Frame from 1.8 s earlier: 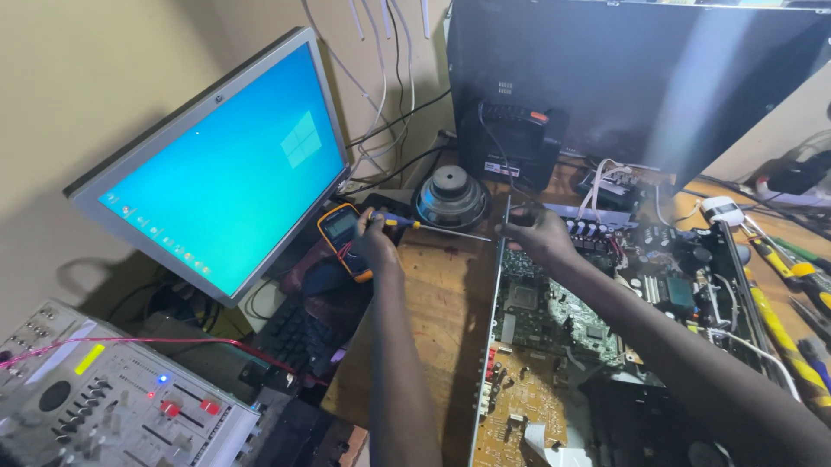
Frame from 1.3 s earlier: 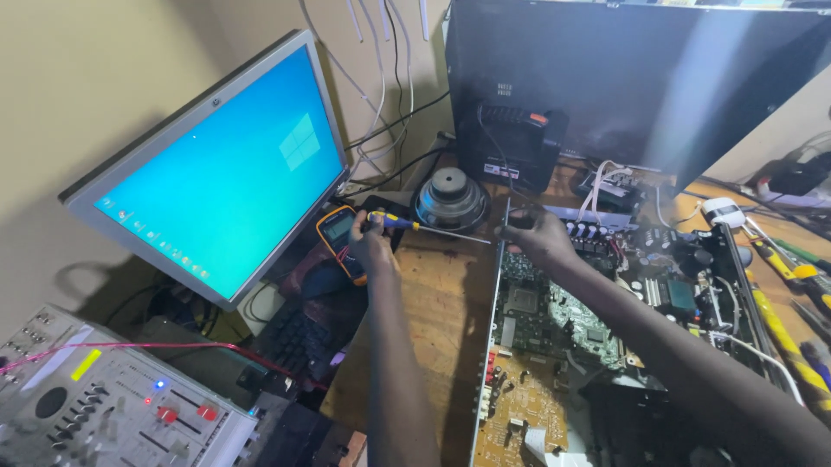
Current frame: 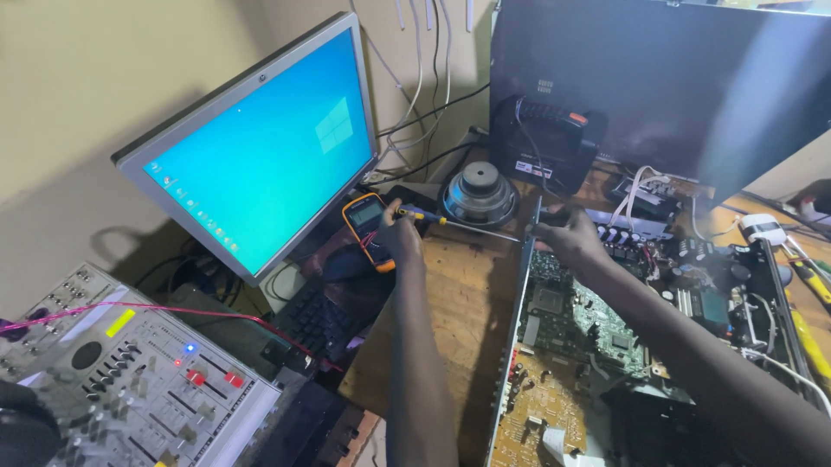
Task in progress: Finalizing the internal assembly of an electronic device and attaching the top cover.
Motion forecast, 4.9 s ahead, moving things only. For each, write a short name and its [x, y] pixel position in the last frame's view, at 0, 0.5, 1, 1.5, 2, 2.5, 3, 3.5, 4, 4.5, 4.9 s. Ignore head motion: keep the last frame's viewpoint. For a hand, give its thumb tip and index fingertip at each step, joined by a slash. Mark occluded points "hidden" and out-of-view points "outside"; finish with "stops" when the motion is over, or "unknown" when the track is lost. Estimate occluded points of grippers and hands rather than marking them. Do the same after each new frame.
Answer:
blue and yellow screwdriver: [445, 222] [448, 218] [446, 223] [449, 212] [435, 195] [429, 195] [435, 212] [443, 213] [430, 205] [454, 229] [452, 226]
round speaker driver: [479, 195] [479, 195] [479, 195] [479, 195] [479, 195] [479, 195] [489, 207] [488, 212] [483, 228] [486, 230] [489, 211]
left hand: [413, 212]/[400, 198] [416, 206]/[398, 195] [408, 200]/[393, 204] [409, 198]/[387, 182] [391, 201]/[367, 198] [402, 182]/[392, 174] [419, 203]/[434, 202] [423, 203]/[436, 209] [415, 196]/[430, 199] [453, 195]/[464, 211] [456, 197]/[464, 213]

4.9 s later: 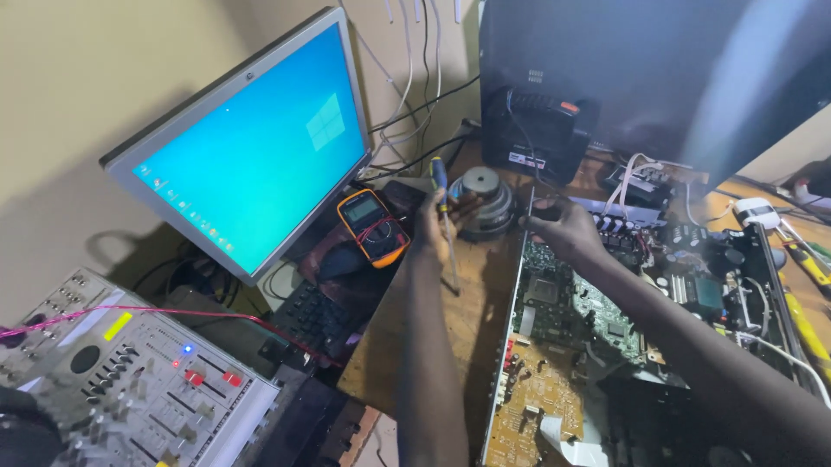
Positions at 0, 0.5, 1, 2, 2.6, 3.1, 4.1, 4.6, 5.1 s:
blue and yellow screwdriver: [444, 218] [410, 200] [447, 202] [448, 194] [449, 193] [443, 187] [445, 194] stops
left hand: [446, 189]/[455, 205] [400, 186]/[400, 185] [429, 188]/[425, 189] [435, 187]/[425, 185] [438, 186]/[430, 187] [465, 182]/[453, 176] [414, 178]/[405, 184] stops
right hand: [525, 224]/[537, 209] [520, 223]/[535, 208] [519, 224]/[534, 209] [521, 225]/[533, 209] [514, 223]/[531, 209] [509, 214]/[509, 209] [511, 223]/[525, 207] stops

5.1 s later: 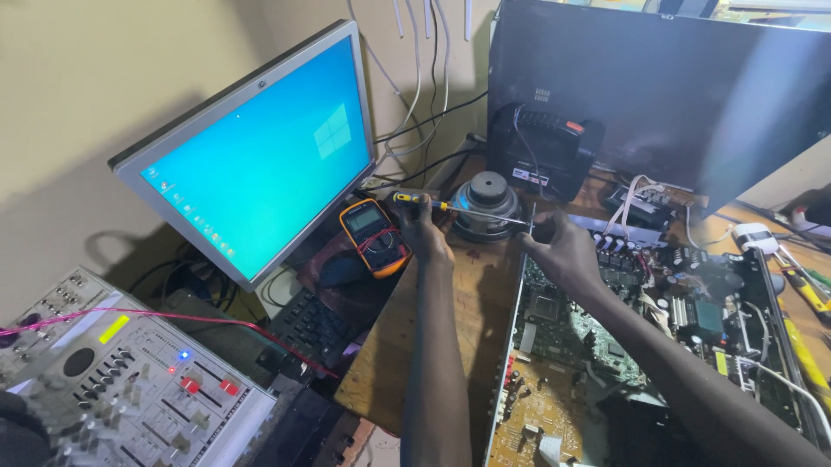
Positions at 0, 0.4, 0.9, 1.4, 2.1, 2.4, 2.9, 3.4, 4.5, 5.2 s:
left hand: [424, 193]/[416, 197] [424, 195]/[414, 199] [432, 192]/[419, 191] [425, 190]/[423, 190] [424, 186]/[401, 181] [415, 194]/[400, 186] [409, 192]/[399, 188] [421, 192]/[409, 191] [415, 189]/[396, 197] [414, 190]/[396, 188]
right hand: [520, 238]/[535, 223] [521, 240]/[535, 225] [524, 240]/[533, 227] [518, 228]/[517, 224] [521, 230]/[521, 227] [527, 228]/[523, 222] [527, 229]/[525, 218] [539, 231]/[539, 223] [530, 226]/[528, 227] [533, 229]/[532, 221]

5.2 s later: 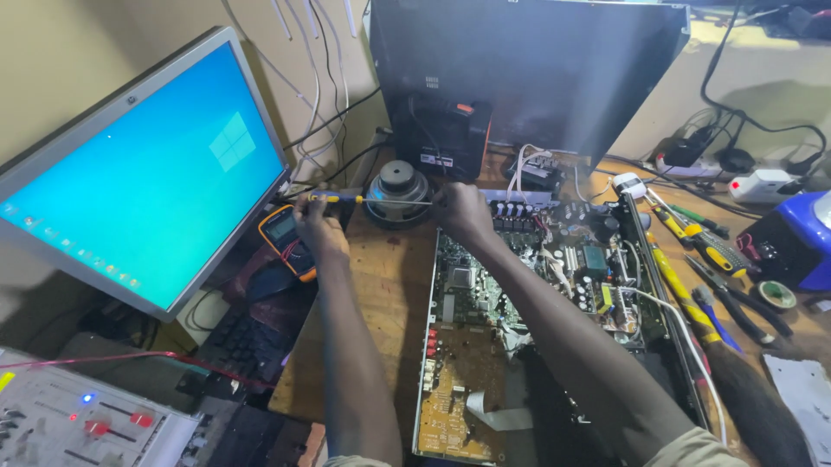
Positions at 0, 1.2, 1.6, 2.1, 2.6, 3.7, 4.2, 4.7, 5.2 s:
blue and yellow screwdriver: [364, 200] [361, 225] [367, 232] [366, 235] [403, 253] [401, 250] [414, 236] [421, 240] [396, 274]
small circuit board with white wires: [538, 166] [538, 166] [538, 166] [538, 166] [538, 166] [498, 157] [450, 207] [465, 212] [461, 259]
left hand: [323, 189]/[306, 190] [335, 202]/[344, 195] [347, 201]/[345, 193] [349, 201]/[353, 192] [429, 207]/[422, 211] [428, 204]/[423, 211] [441, 196]/[434, 213] [464, 204]/[459, 209] [427, 231]/[423, 238]
right hand: [437, 208]/[436, 201] outside [829, 446]/outside outside [586, 205]/[577, 200] [505, 165]/[516, 155] [467, 191]/[455, 188] [479, 203]/[473, 203] [470, 254]/[466, 259]

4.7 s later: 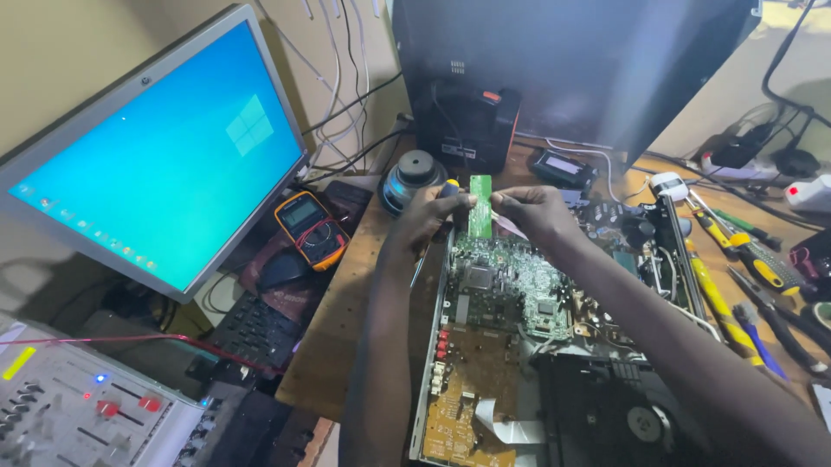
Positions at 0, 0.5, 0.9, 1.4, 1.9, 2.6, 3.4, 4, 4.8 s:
blue and yellow screwdriver: [430, 235] [402, 268] [405, 294] [407, 281] [404, 306] [400, 310] [400, 323] [401, 320] [402, 327]
small circuit board with white wires: [480, 206] [474, 255] [465, 255] [469, 255] [478, 280] [466, 272] [455, 277] stops
left hand: [477, 199]/[472, 204] [437, 225]/[433, 233] [449, 259]/[442, 269] [455, 265]/[449, 244] [460, 287]/[469, 283] [438, 283]/[438, 273] [443, 287]/[442, 276] stops
right hand: [494, 199]/[488, 198] [482, 252]/[478, 257] [478, 258]/[470, 257] [485, 257]/[473, 258] [510, 269]/[495, 288] [472, 269]/[477, 287] [465, 283]/[468, 302] [461, 279]/[470, 298] [458, 278]/[468, 300]

